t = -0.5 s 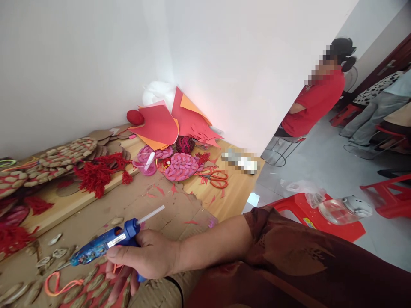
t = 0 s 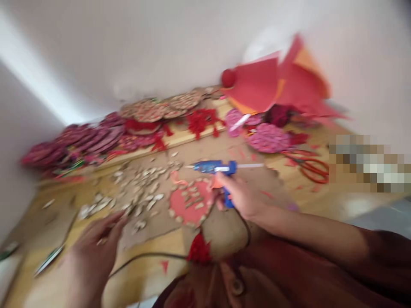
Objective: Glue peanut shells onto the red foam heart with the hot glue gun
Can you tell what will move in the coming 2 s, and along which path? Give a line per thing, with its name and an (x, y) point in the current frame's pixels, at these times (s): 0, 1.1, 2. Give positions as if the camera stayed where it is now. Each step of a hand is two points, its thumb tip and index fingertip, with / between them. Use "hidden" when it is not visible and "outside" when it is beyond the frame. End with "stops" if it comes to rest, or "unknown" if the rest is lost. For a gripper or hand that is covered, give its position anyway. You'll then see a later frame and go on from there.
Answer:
blue hot glue gun: (218, 170) (206, 182) (204, 202)
peanut shell: hidden (148, 211) (161, 219)
right hand: (214, 173)/(211, 187) (203, 189)/(201, 203) (204, 213)/(207, 231)

